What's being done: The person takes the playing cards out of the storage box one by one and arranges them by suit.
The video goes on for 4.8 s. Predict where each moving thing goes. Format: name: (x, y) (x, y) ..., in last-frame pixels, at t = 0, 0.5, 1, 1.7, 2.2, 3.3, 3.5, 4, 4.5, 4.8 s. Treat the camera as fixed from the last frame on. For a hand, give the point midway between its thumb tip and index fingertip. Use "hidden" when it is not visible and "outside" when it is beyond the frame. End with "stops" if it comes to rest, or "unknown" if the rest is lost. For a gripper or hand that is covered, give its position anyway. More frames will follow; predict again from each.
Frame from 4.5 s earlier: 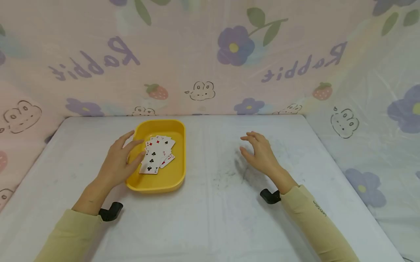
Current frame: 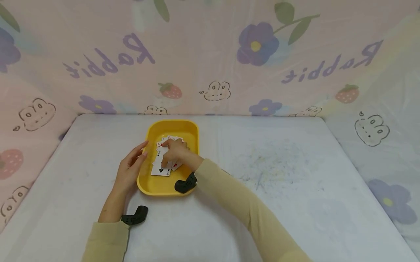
three of clubs card: (163, 162) (164, 163) (164, 163) (166, 157) (183, 143) (214, 139) stops
right hand: (163, 156) (164, 158) (165, 153) (167, 146) (182, 133) (213, 128) (216, 130) (217, 133) stops

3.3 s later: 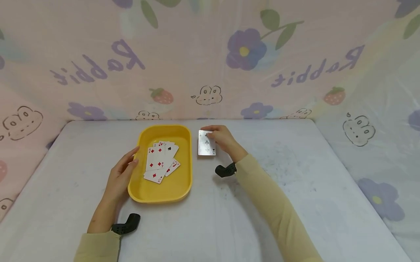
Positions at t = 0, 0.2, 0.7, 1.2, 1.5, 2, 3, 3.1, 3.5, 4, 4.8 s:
right hand: (205, 132) (208, 134) (210, 137) (208, 138) (207, 138) (207, 135) (174, 128) (171, 130) (159, 140) (157, 148) (161, 153)

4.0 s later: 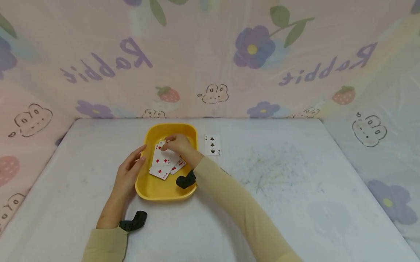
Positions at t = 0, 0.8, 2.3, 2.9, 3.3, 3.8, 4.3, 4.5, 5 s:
four of diamonds card: (161, 155) (163, 158) (179, 136) (205, 137) (217, 138) (229, 142) (233, 145) stops
right hand: (163, 146) (167, 151) (179, 125) (205, 126) (217, 128) (229, 133) (233, 137) stops

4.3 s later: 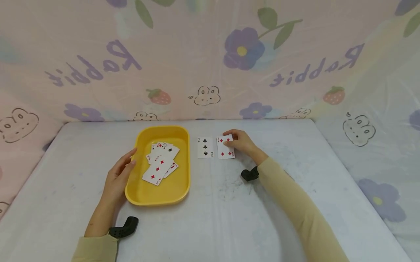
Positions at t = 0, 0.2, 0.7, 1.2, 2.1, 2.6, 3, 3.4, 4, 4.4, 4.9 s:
three of diamonds card: (157, 170) (157, 170) (157, 170) (157, 170) (157, 170) (157, 170) (157, 170) (157, 170) (158, 170) (156, 166) (154, 161)
right hand: (226, 138) (226, 139) (226, 140) (218, 132) (167, 131) (158, 150) (157, 160) (157, 160) (159, 160) (158, 155) (153, 149)

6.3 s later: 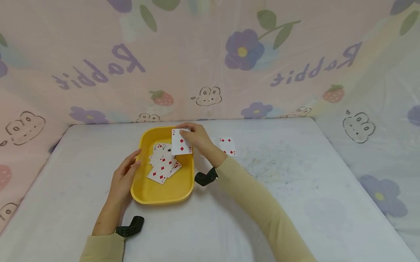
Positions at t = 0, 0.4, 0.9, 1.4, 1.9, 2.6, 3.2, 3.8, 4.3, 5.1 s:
three of diamonds card: (182, 141) (197, 142) (216, 142) (229, 143) (242, 142) (248, 144) stops
right hand: (180, 130) (194, 130) (213, 131) (227, 132) (242, 132) (248, 134) (246, 137) (247, 137) (246, 134) (221, 132)

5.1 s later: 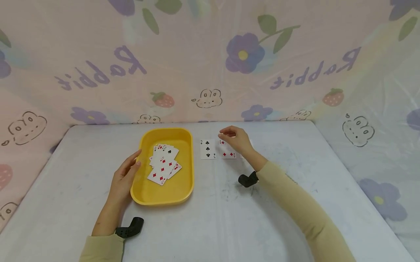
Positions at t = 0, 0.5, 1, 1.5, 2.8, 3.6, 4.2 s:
five of diamonds card: (162, 170) (162, 170) (162, 170) (162, 170) (162, 168) (160, 166) (174, 149)
right hand: (222, 134) (204, 136) (186, 135) (169, 139) (164, 160) (163, 157) (174, 136)

